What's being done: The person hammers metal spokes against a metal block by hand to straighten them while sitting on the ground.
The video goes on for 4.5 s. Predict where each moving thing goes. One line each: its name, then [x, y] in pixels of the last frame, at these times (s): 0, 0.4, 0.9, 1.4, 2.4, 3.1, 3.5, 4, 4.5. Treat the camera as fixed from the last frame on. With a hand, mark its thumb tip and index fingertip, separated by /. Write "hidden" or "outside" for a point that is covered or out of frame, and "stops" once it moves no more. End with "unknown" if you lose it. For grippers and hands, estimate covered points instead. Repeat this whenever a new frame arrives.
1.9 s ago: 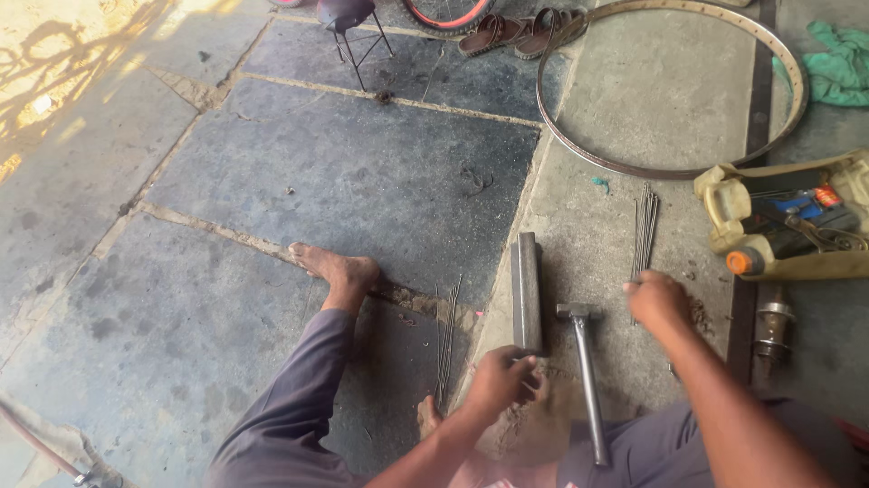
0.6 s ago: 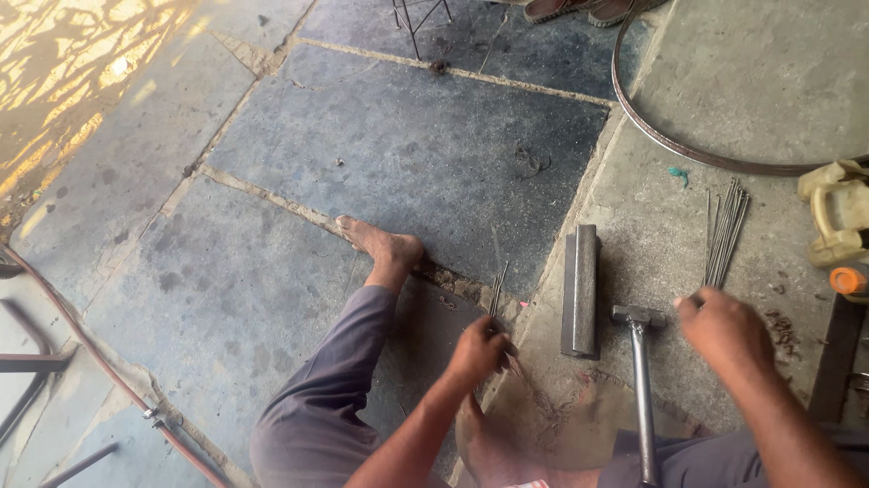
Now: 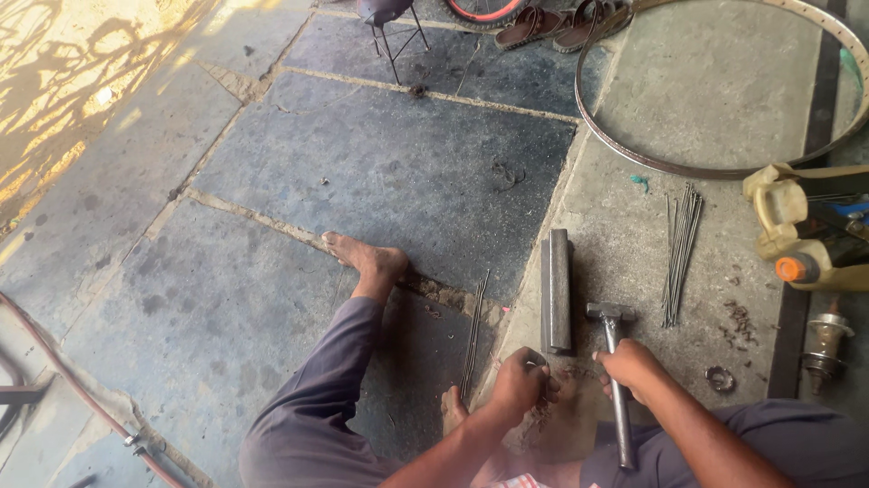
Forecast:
steel hammer: [616, 369] [620, 356] [611, 291] [588, 284] [580, 288] [589, 303] [600, 310] stops
thin metal spoke: [546, 373] [557, 348] [560, 312] [561, 308] [559, 308] [561, 312] [558, 304] [561, 300] [566, 294]
left hand: [545, 366]/[546, 365] [559, 368]/[562, 369] [560, 368]/[562, 371] [560, 366]/[562, 369] [559, 361]/[562, 362] [561, 364]/[561, 371] [559, 355]/[562, 361] [561, 352]/[564, 354] [563, 347]/[570, 355]
right hand: [596, 352]/[603, 363] [604, 339]/[605, 345] [604, 299]/[614, 299] [589, 296]/[598, 277] [585, 302]/[598, 281] [596, 321]/[607, 297] [601, 325]/[608, 316] [596, 320]/[605, 307] [595, 332]/[607, 313]

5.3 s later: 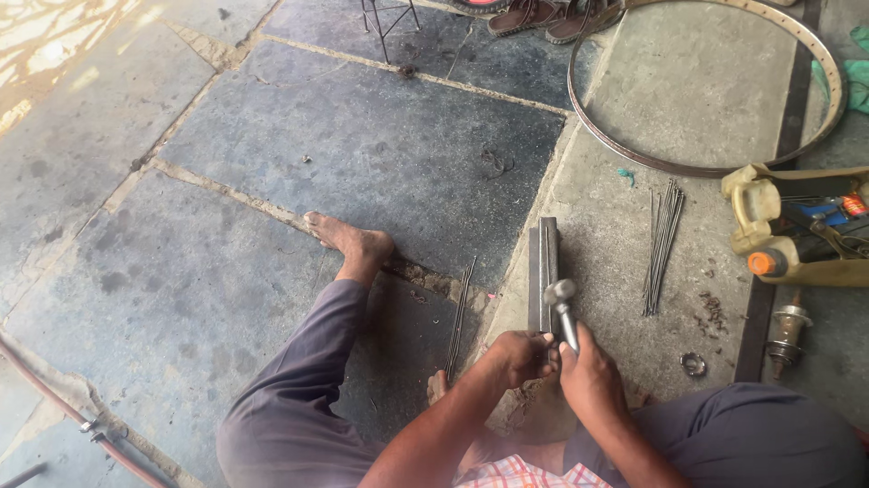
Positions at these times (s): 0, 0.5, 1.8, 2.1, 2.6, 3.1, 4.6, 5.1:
steel hammer: [569, 327] [571, 312] [574, 279] [594, 320] [590, 350] [590, 350] [569, 284] [571, 285]
thin metal spoke: [549, 285] [548, 288] [548, 292] [549, 294] [553, 318] [551, 309] [522, 286] [523, 286]
left hand: [547, 334]/[554, 342] [546, 337]/[553, 344] [548, 342]/[552, 347] [549, 342]/[553, 350] [555, 342]/[559, 338] [541, 360]/[541, 363] [487, 318]/[493, 319] [486, 310]/[491, 317]
right hand: [563, 347]/[575, 320] [570, 336]/[583, 313] [573, 297]/[582, 281] [583, 315]/[589, 310] [552, 319]/[551, 307] [561, 324]/[543, 310] [568, 296]/[577, 286] [569, 297]/[577, 289]

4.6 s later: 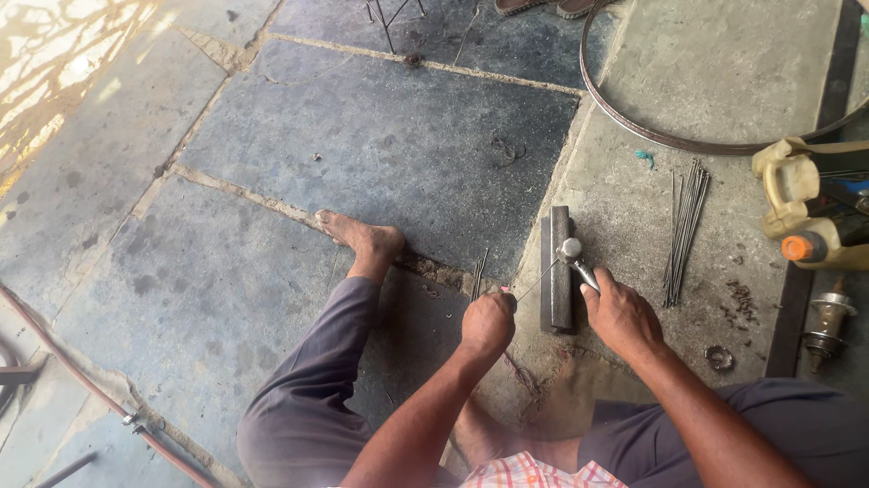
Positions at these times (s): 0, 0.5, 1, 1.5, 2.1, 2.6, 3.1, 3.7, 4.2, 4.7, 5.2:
steel hammer: [588, 277] [590, 277] [588, 276] [591, 273] [582, 278] [611, 293] [625, 297] [596, 277] stops
left hand: [503, 312]/[509, 313] [501, 304]/[507, 311] [502, 309]/[507, 313] [501, 305]/[504, 312] [505, 300]/[505, 309] [514, 331]/[520, 335] [509, 314]/[513, 315] [495, 307]/[503, 304] stops
right hand: [588, 288]/[598, 278] [589, 289]/[598, 281] [590, 290]/[600, 278] [589, 284]/[599, 275] [587, 289]/[596, 276] [601, 286]/[607, 295] [606, 286]/[611, 295] [589, 287]/[599, 283] stops

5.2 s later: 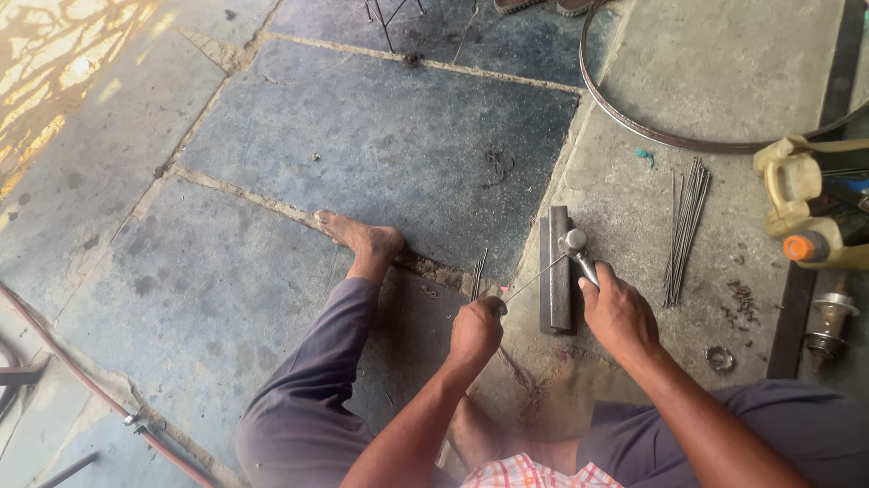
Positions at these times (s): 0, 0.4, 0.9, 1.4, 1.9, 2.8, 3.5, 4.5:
steel hammer: [589, 271] [613, 302] [620, 340] [620, 340] [615, 343] [593, 270] [583, 257] [650, 304]
thin metal spoke: [536, 277] [529, 294] [560, 280] [557, 277] [560, 279] [563, 279] [562, 279] [512, 287]
left hand: [494, 309]/[503, 309] [509, 314]/[520, 313] [546, 344]/[558, 336] [554, 344]/[565, 345] [562, 335]/[571, 339] [564, 330]/[573, 337] [562, 330]/[572, 338] [523, 354]/[532, 362]
right hand: [587, 282]/[596, 275] [600, 289]/[606, 289] [557, 311]/[576, 270] [554, 303]/[568, 294] [597, 311]/[623, 308] [590, 282]/[607, 283] [588, 265]/[600, 264] [549, 275]/[576, 270]

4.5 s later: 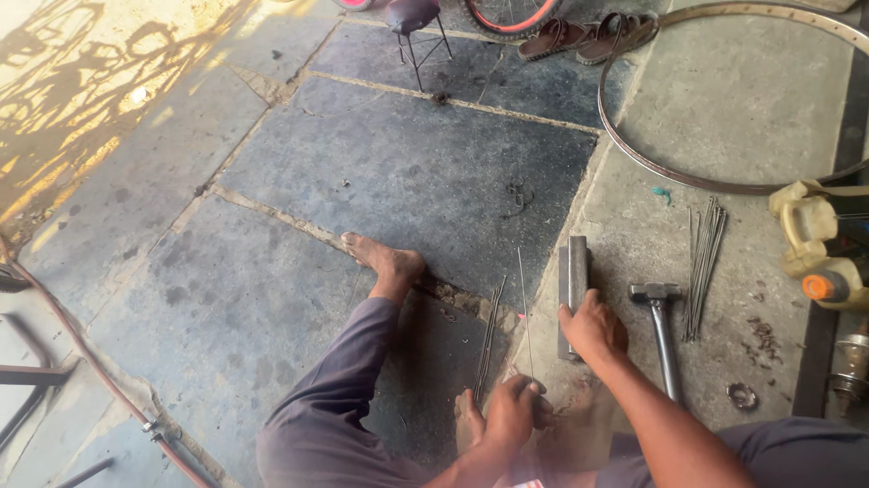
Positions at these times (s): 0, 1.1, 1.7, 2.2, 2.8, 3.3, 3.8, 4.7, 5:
steel hammer: [664, 339] [666, 347] [676, 320] [651, 295] [643, 307] [671, 330] [673, 322] [643, 295] [642, 289]
metal anvil block: [574, 296] [601, 307] stops
thin metal spoke: [525, 314] [606, 325] [614, 318] [613, 319] [612, 319] [606, 324] [606, 314] stops
left hand: [534, 383]/[544, 391] [593, 385]/[601, 391] [601, 377]/[608, 386] [598, 376]/[606, 388] [600, 374]/[606, 384] [592, 376]/[597, 382] stops
right hand: [562, 304]/[590, 301] [656, 351]/[676, 345] [660, 316]/[666, 321] [645, 308]/[658, 306] [639, 321]/[655, 318] [652, 314]/[651, 326] [653, 316]/[659, 322] [649, 315]/[656, 312] [642, 302]/[654, 300]

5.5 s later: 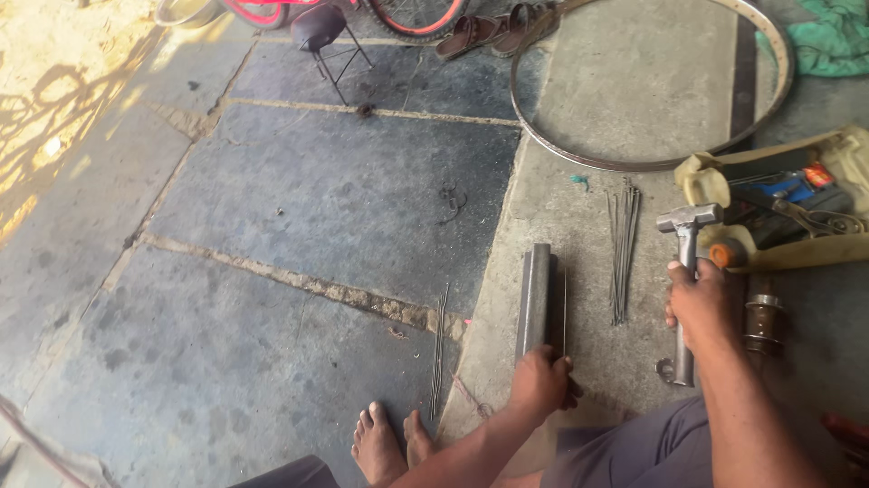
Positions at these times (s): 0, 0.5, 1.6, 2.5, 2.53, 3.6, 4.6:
steel hammer: [686, 271] [667, 269] [650, 271] [584, 310] [584, 310] [569, 303] [568, 300]
thin metal spoke: [565, 323] [599, 262] stops
thin metal spoke: hidden hidden [433, 352] [552, 352] [554, 352] [514, 299] [518, 297]
left hand: [565, 357]/[568, 367] [568, 302]/[565, 296] [435, 356]/[434, 356] [547, 362]/[548, 364] [548, 364]/[548, 366] [476, 315]/[488, 311] [477, 317]/[490, 314]
right hand: [667, 261]/[669, 269] [651, 258]/[652, 268] [633, 265]/[640, 281] [561, 307]/[567, 304] [563, 307]/[569, 304] [565, 316]/[577, 303] [574, 318]/[579, 295]

